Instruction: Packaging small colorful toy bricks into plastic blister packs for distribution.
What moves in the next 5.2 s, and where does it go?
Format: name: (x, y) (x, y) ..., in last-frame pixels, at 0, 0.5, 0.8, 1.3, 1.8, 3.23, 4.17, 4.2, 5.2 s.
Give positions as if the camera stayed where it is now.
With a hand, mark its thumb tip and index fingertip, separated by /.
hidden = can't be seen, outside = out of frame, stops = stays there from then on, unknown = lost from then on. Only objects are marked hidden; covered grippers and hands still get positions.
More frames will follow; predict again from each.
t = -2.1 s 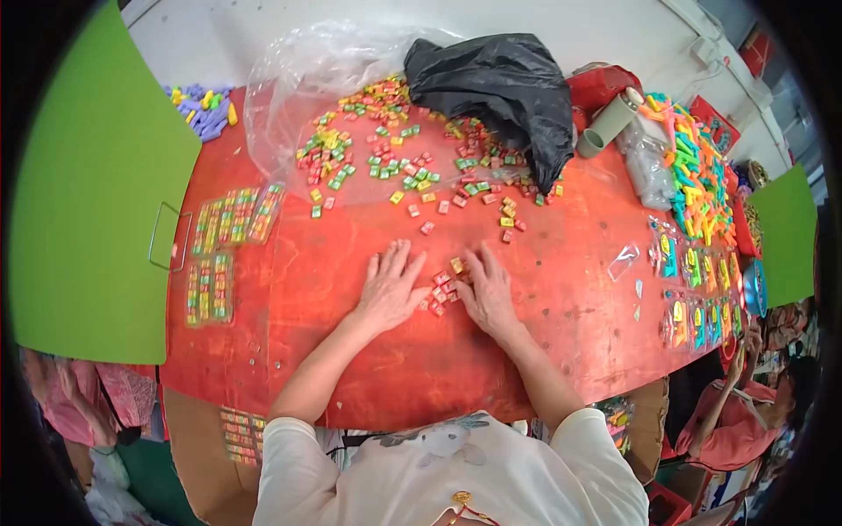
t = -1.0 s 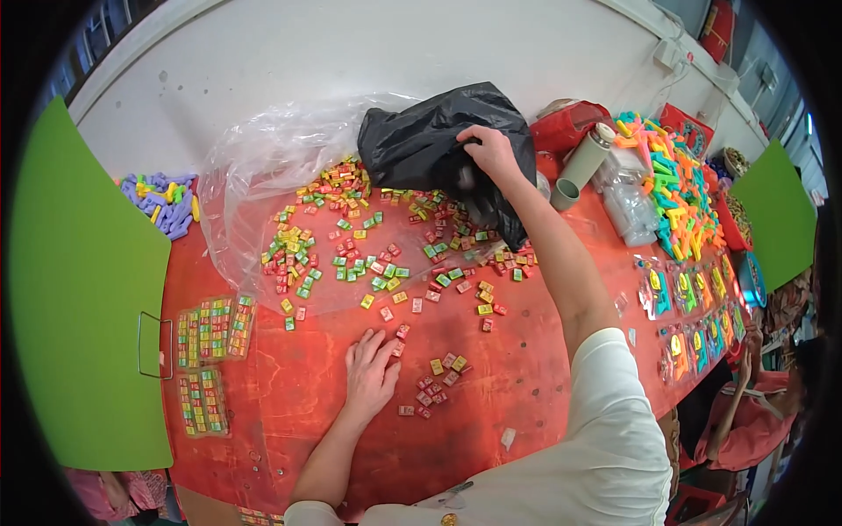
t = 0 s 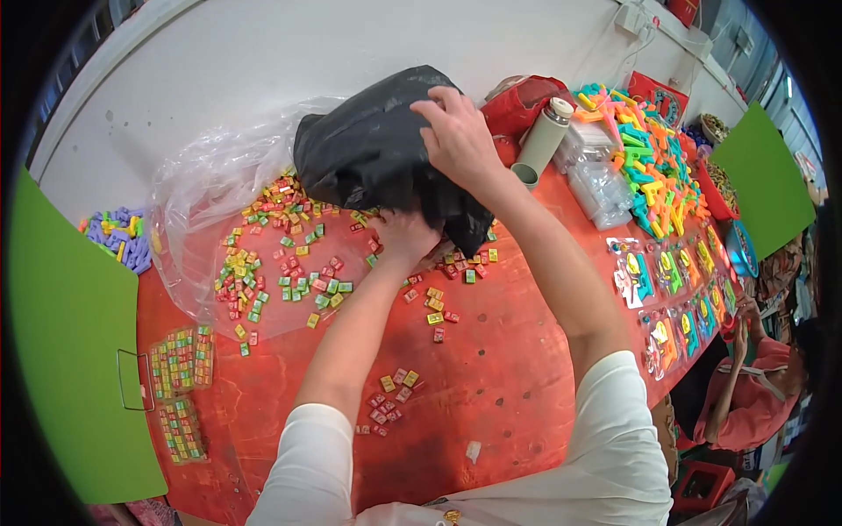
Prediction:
black plastic bag: (388, 147) (404, 147) (389, 143) (388, 165) stops
thick grayish stack of clear blister trays: hidden hidden hidden (395, 258) (440, 360) (488, 399) (489, 394) (489, 401) (452, 435)
thin stack of clear blister trays: hidden hidden hidden hidden (431, 363) (414, 381) stops
tall whitish stack of clear blister trays: hidden hidden hidden (383, 259) (424, 355) (372, 343) stops
shiny short stack of clear blister trays: hidden hidden hidden hidden (413, 355) (338, 365) stops
clear blister tray: (534, 211) (534, 211) (534, 211) (534, 211) (534, 211) (533, 212) (521, 288) stops
left hand: (431, 216)/(409, 185) (387, 215)/(374, 204) (386, 211)/(374, 215) (368, 252)/(367, 228) (433, 404)/(416, 343) (445, 432)/(454, 410) (458, 434)/(450, 398) (464, 439)/(449, 397) (465, 454)/(457, 411)
right hand: (430, 126)/(421, 109) (449, 185)/(457, 186) (420, 190)/(436, 174) (394, 256)/(410, 221) (448, 378)/(452, 336) (523, 222)/(532, 208) (486, 415)/(491, 371) (487, 416)/(487, 375) (471, 429)/(467, 429)

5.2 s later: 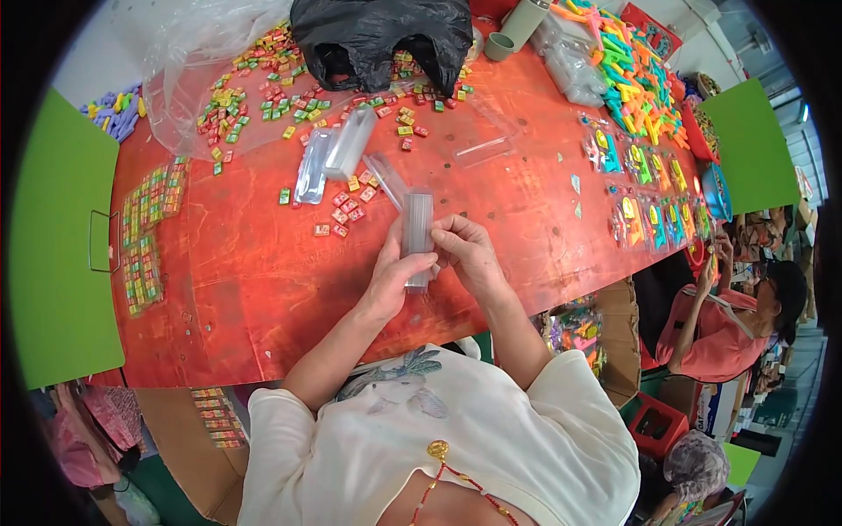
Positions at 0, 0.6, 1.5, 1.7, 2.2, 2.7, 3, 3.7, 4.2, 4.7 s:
thick grayish stack of clear blister trays: (417, 239) (415, 244) (404, 243) (406, 246) (413, 249) (425, 243) (452, 246) (350, 254) stops
thin stack of clear blister trays: (388, 181) (388, 181) (388, 181) (388, 181) (388, 181) (388, 181) (388, 181) (442, 191) (430, 229) (437, 243)
clear blister tray: (484, 151) (484, 151) (484, 151) (484, 151) (501, 142) (529, 106) (509, 107) stops
clear blister tray: (493, 116) (493, 116) (493, 116) (492, 115) (504, 127) (527, 92) (507, 91) stops
clear blister tray: hidden hidden (471, 162) (469, 156) (500, 162) (530, 123) (512, 125) stops
left hand: (429, 255)/(424, 214) (424, 260)/(428, 231) (409, 256)/(414, 231) (411, 258)/(417, 231) (418, 267)/(424, 235) (432, 265)/(434, 229) (454, 267)/(457, 229) (375, 272)/(355, 209) (446, 228)/(436, 196) (453, 245)/(449, 211)
right hand: (437, 232)/(433, 234) (438, 234)/(433, 239) (483, 171)/(480, 164) (488, 134)/(501, 115) (496, 141)/(500, 125) (513, 101)/(515, 93) (451, 162)/(451, 156) (453, 193)/(441, 186) (464, 218)/(464, 223) (449, 228)/(445, 230)

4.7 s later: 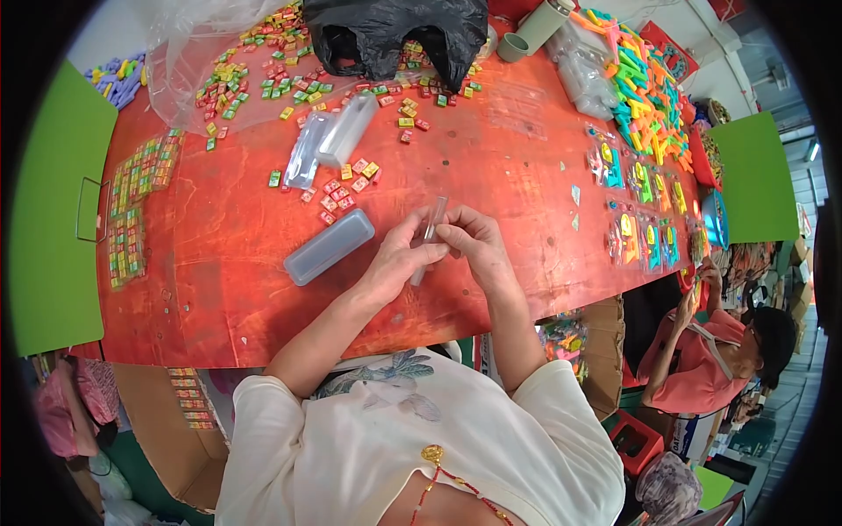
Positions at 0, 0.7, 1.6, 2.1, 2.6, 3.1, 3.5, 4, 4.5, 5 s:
thin stack of clear blister trays: (428, 241) (431, 243) (450, 227) (467, 221) (450, 221) (467, 226) (452, 225) (464, 235) (472, 245) (457, 233)
left hand: (444, 244)/(444, 208) (442, 244)/(448, 219) (452, 221)/(451, 204) (476, 223)/(474, 202) (453, 216)/(453, 200) (472, 234)/(471, 209) (450, 224)/(462, 210) (471, 242)/(469, 215) (475, 247)/(482, 222) (448, 229)/(461, 221)
right hand: (441, 226)/(438, 228) (447, 229)/(442, 230) (523, 173)/(525, 169) (472, 210)/(467, 210) (540, 188)/(539, 186) (472, 220)/(469, 218) (535, 219)/(530, 220) (485, 233)/(484, 223) (483, 238)/(477, 242) (531, 251)/(531, 240)

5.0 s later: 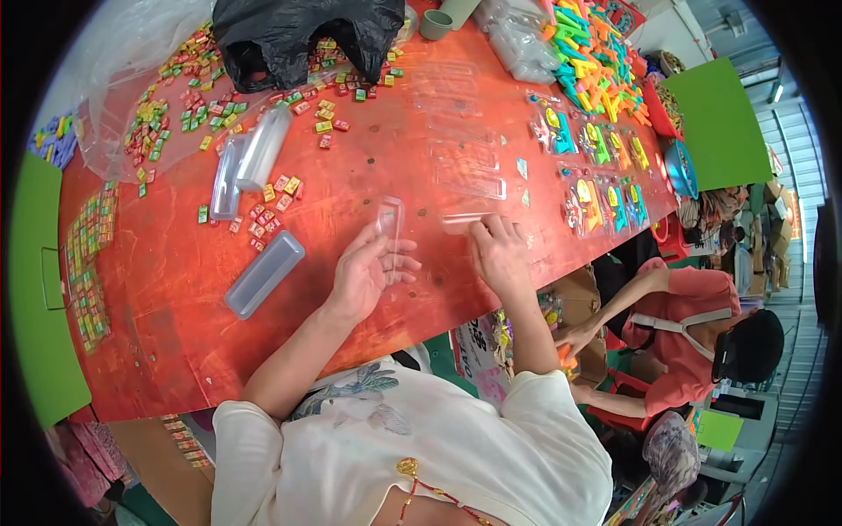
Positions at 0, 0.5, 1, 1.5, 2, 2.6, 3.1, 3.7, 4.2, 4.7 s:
thick grayish stack of clear blister trays: (264, 274) (264, 274) (264, 274) (264, 274) (264, 274) (264, 274) (264, 274) (264, 274) (264, 274) (261, 254)
thin stack of clear blister trays: (388, 237) (423, 256) hidden hidden hidden hidden hidden hidden hidden hidden
clear blister tray: (464, 156) (464, 156) (464, 156) (464, 156) hidden hidden (464, 160) (495, 148) hidden hidden
clear blister tray: (471, 184) (471, 184) (471, 184) (471, 184) hidden hidden (469, 185) (506, 167) hidden hidden
clear blister tray: (474, 224) (483, 207) (483, 207) (483, 207) hidden hidden (482, 204) (515, 183) hidden hidden
left hand: (380, 233)/(395, 220) (422, 282)/(425, 233) (457, 287)/(457, 238) (434, 281)/(443, 257) (426, 287)/(437, 264) (422, 292)/(434, 269) (423, 291)/(435, 267) (424, 290)/(435, 267) (399, 303)/(414, 276) (305, 328)/(316, 321)
right hand: (478, 238)/(476, 226) (433, 263)/(427, 255) (494, 261)/(496, 252) (476, 233)/(480, 211) (417, 96)/(436, 66) (449, 87)/(464, 66) (439, 206)/(456, 167) (475, 174)/(484, 144) (415, 198)/(409, 154) (289, 270)/(268, 229)

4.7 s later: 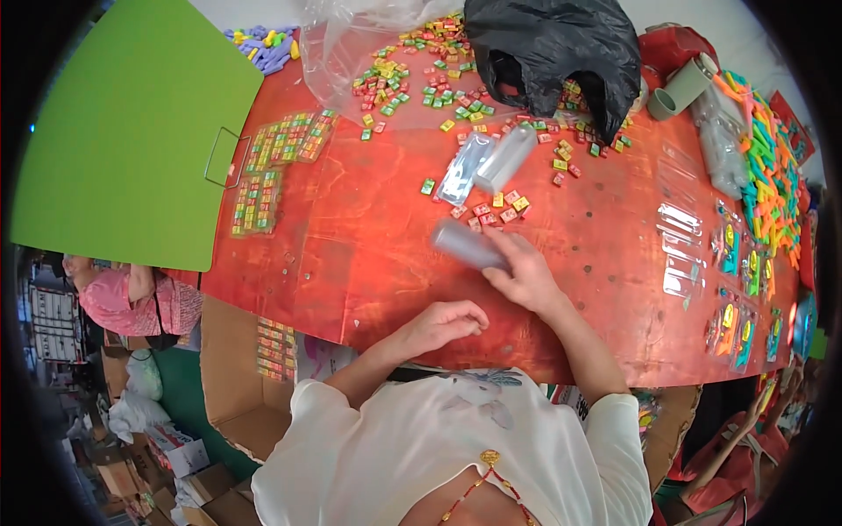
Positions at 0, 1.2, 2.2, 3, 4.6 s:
thick grayish stack of clear blister trays: (471, 247) (508, 276) (567, 316) (566, 316) (558, 325)
left hand: (475, 325)/(485, 324) (514, 287)/(523, 249) (569, 324)/(577, 297) (566, 319)/(575, 302) (557, 330)/(572, 310)
right hand: (487, 271)/(484, 229) (523, 271)/(520, 268) (670, 324)/(675, 313) (654, 349)/(656, 343) (652, 378)/(659, 371)

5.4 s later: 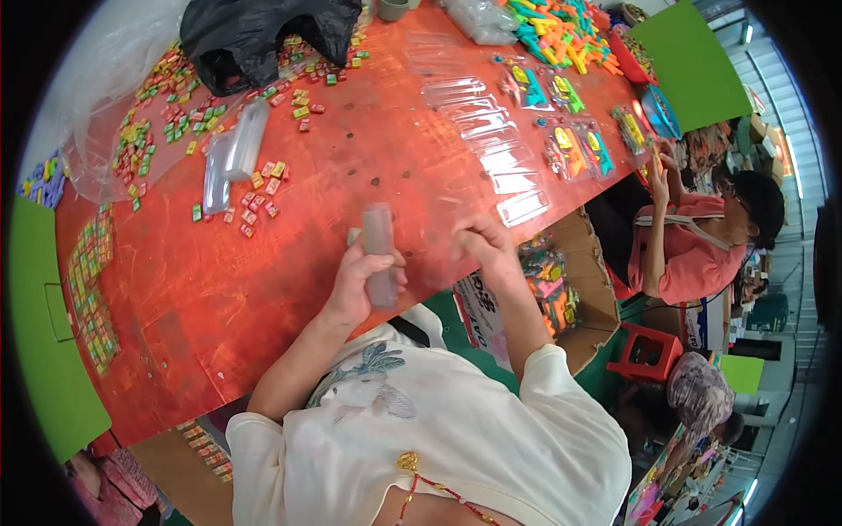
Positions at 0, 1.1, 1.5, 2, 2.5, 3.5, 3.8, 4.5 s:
thick grayish stack of clear blister trays: (380, 254) (387, 259) (384, 258) (373, 251) (376, 252) (363, 245) (367, 239) (357, 235)
left hand: (387, 262)/(397, 241) (400, 265)/(406, 239) (390, 265)/(399, 240) (380, 253)/(384, 229) (384, 258)/(385, 231) (368, 243)/(370, 218) (379, 240)/(377, 219) (362, 236)/(371, 217)
right hand: (459, 236)/(455, 237) (403, 243)/(398, 246) (405, 244)/(399, 248) (456, 196)/(450, 188) (386, 241)/(382, 241) (434, 153)/(434, 149) (386, 218)/(384, 210) (372, 223)/(368, 228)

